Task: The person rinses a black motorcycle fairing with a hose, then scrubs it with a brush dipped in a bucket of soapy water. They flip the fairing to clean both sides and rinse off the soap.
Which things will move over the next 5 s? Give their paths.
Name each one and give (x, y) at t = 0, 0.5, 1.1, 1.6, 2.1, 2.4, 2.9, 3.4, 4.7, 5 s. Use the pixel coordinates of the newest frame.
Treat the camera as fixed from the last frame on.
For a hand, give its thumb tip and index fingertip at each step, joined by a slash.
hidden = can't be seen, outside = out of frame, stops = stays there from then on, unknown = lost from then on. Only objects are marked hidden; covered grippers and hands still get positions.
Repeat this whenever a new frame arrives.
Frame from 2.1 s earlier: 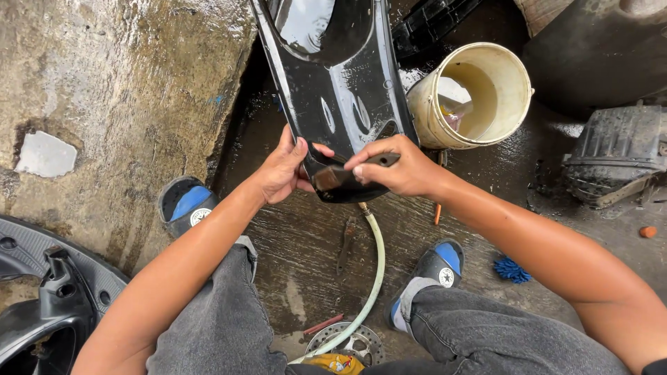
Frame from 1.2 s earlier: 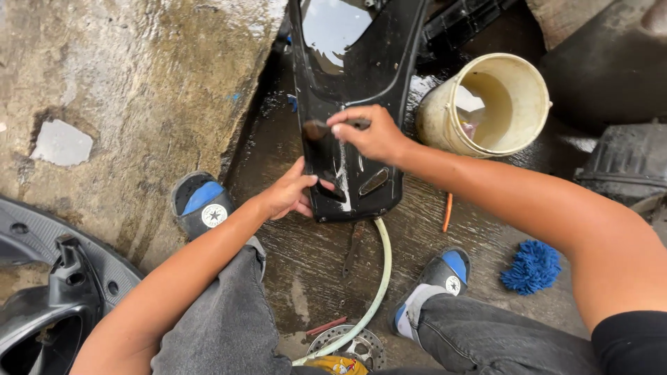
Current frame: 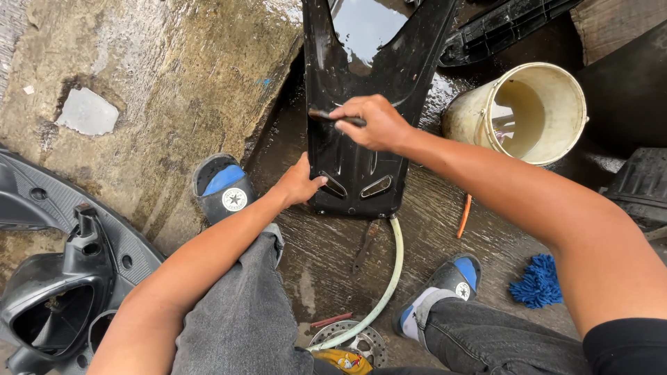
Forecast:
black motorcycle fairing: (363, 97) (363, 105) (364, 108) (366, 108) (363, 111) (364, 103) (361, 104) (362, 103) (381, 108) (383, 110)
small dark-handled paintbrush: (336, 118) (332, 68) (341, 68) outside (346, 73) (349, 114) (358, 108) (371, 114) (370, 179) (402, 152)
left hand: (322, 181)/(315, 159) (322, 182)/(314, 161) (324, 182)/(314, 166) (324, 181)/(314, 164) (327, 182)/(309, 159) (326, 181)/(311, 162) (326, 181)/(310, 162) (326, 182)/(310, 160) (323, 167)/(316, 147) (324, 168)/(318, 151)
right hand: (341, 125)/(333, 119) (338, 73)/(327, 69) (343, 71)/(339, 66) outside (350, 82)/(343, 74) (354, 120)/(344, 116) (362, 115)/(357, 109) (374, 124)/(368, 120) (374, 189)/(369, 181) (404, 160)/(401, 152)

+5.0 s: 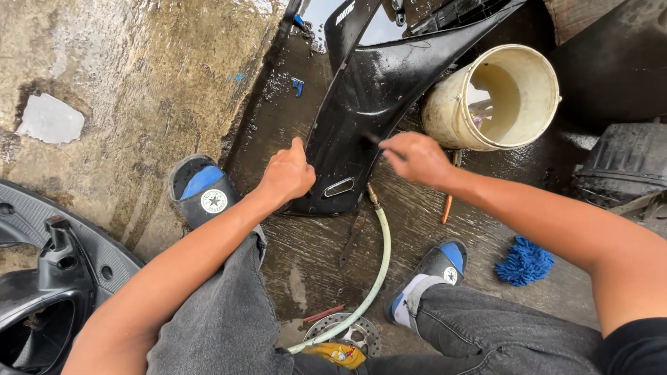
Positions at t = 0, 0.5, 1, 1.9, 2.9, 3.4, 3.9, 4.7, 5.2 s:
black motorcycle fairing: (362, 104) (362, 105) (365, 103) (368, 102) (358, 197) (352, 198) stops
small dark-handled paintbrush: (384, 146) (368, 192) (416, 119) (415, 169) (482, 107) (437, 140) (428, 115) (416, 138) (401, 146)
left hand: (305, 167)/(297, 150) (307, 167)/(300, 152) (306, 166)/(299, 152) (367, 19)/outside (336, 170)/(328, 120) (325, 174)/(311, 128) (323, 174)/(311, 129) (327, 170)/(312, 124) (330, 171)/(315, 124)
right hand: (386, 154)/(383, 146) (369, 206)/(366, 195) (412, 125)/(412, 118) (416, 175)/(416, 170) (475, 116)/(473, 110) (437, 143)/(436, 133) (425, 126)/(425, 115) (415, 150)/(413, 138) (400, 156)/(399, 143)

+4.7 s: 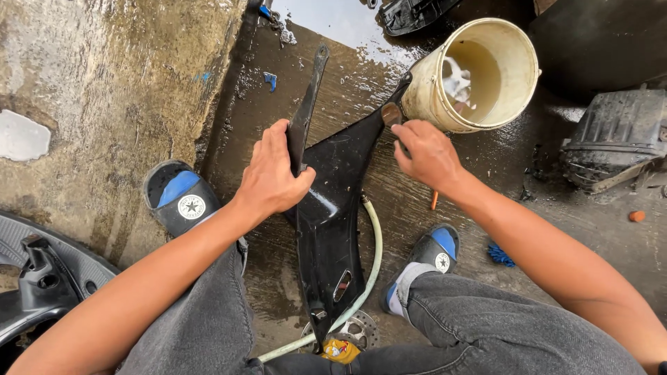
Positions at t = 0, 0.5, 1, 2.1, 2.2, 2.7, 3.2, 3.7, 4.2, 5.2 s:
small dark-handled paintbrush: (398, 129) (384, 138) (393, 132) (370, 207) (374, 195) (374, 185) (365, 173) (363, 199) (356, 182) (328, 168)
right hand: (399, 141)/(395, 129) (383, 149)/(381, 136) (393, 145)/(390, 130) (377, 220)/(371, 210) (380, 205)/(374, 196) (377, 195)/(374, 185) (372, 188)/(370, 178) (368, 213)/(365, 202) (362, 198)/(360, 184) (331, 181)/(332, 172)

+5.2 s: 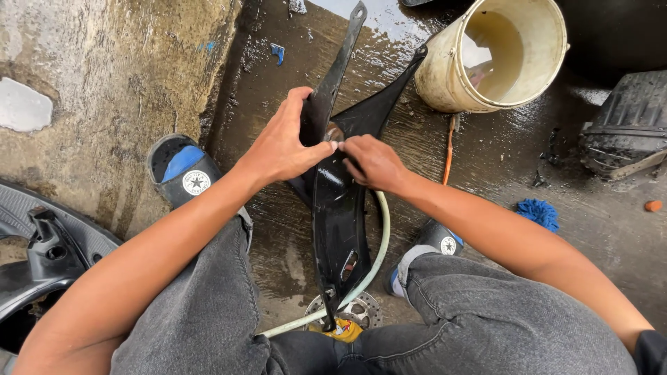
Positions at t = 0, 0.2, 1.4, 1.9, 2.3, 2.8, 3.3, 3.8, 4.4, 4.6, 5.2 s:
black motorcycle fairing: (340, 182) (339, 177) (340, 173) (335, 176) (331, 170) (334, 168) (331, 173) stops
small dark-handled paintbrush: (343, 146) (375, 125) (490, 55) (373, 135) (333, 133) (332, 132) (349, 132) (326, 137) (351, 164) (350, 131) (338, 135)
left hand: (333, 144)/(311, 93) (326, 143)/(307, 93) (307, 152)/(297, 97) (319, 147)/(307, 100) (316, 144)/(305, 98) (314, 141)/(303, 96) (310, 143)/(299, 100) (311, 144)/(300, 98) (314, 140)/(301, 97) stops
right hand: (345, 160)/(346, 150) (369, 143)/(371, 134) (494, 60)/(496, 55) (387, 144)/(378, 133) (330, 143)/(329, 134) (334, 140)/(335, 130) (351, 149)/(351, 144) (327, 151)/(332, 144) (361, 180)/(363, 169) (357, 145)/(356, 133) (341, 143)/(337, 135)

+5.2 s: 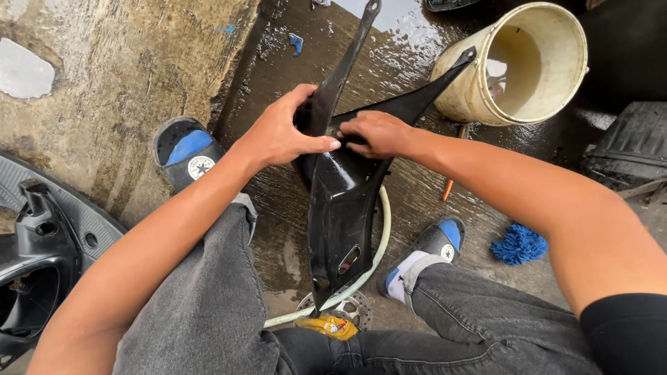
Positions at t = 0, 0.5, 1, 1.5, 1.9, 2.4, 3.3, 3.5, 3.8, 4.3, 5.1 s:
small dark-handled paintbrush: (349, 138) (377, 161) (381, 172) (397, 162) (394, 139) (362, 161) (356, 152) (364, 174) (350, 163) (349, 148) (354, 146)
left hand: (335, 144)/(323, 96) (339, 139)/(326, 93) (338, 142)/(325, 96) (339, 140)/(321, 93) (338, 139)/(322, 92) (338, 138)/(321, 91) (308, 135)/(302, 98) (308, 134)/(300, 97) (296, 133)/(299, 94) stops
right hand: (352, 146)/(349, 137) (379, 173)/(374, 166) (388, 187)/(391, 180) (401, 181)/(407, 176) (393, 157)/(399, 154) (370, 179)/(372, 166) (362, 166)/(361, 158) (364, 186)/(368, 178) (356, 174)/(355, 161) (354, 154)/(354, 152) (355, 160)/(360, 159)

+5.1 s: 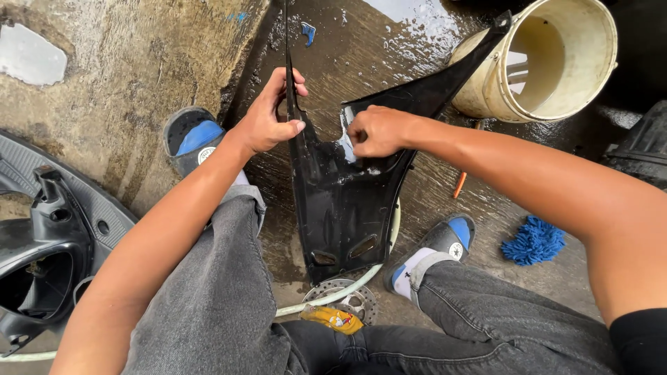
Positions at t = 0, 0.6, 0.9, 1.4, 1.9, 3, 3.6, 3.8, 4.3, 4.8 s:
small dark-handled paintbrush: (356, 136) (368, 117) (347, 114) (354, 140) (347, 141) (365, 154) (364, 145) (353, 126) (343, 145) (360, 173)
right hand: (357, 150)/(362, 150) (369, 129)/(369, 123) (345, 123)/(347, 118) (351, 151)/(354, 149) (340, 152)/(346, 157) (372, 154)/(365, 157) (368, 145)/(367, 146) (361, 126)/(357, 127) (345, 150)/(349, 156) (363, 173)/(368, 177)

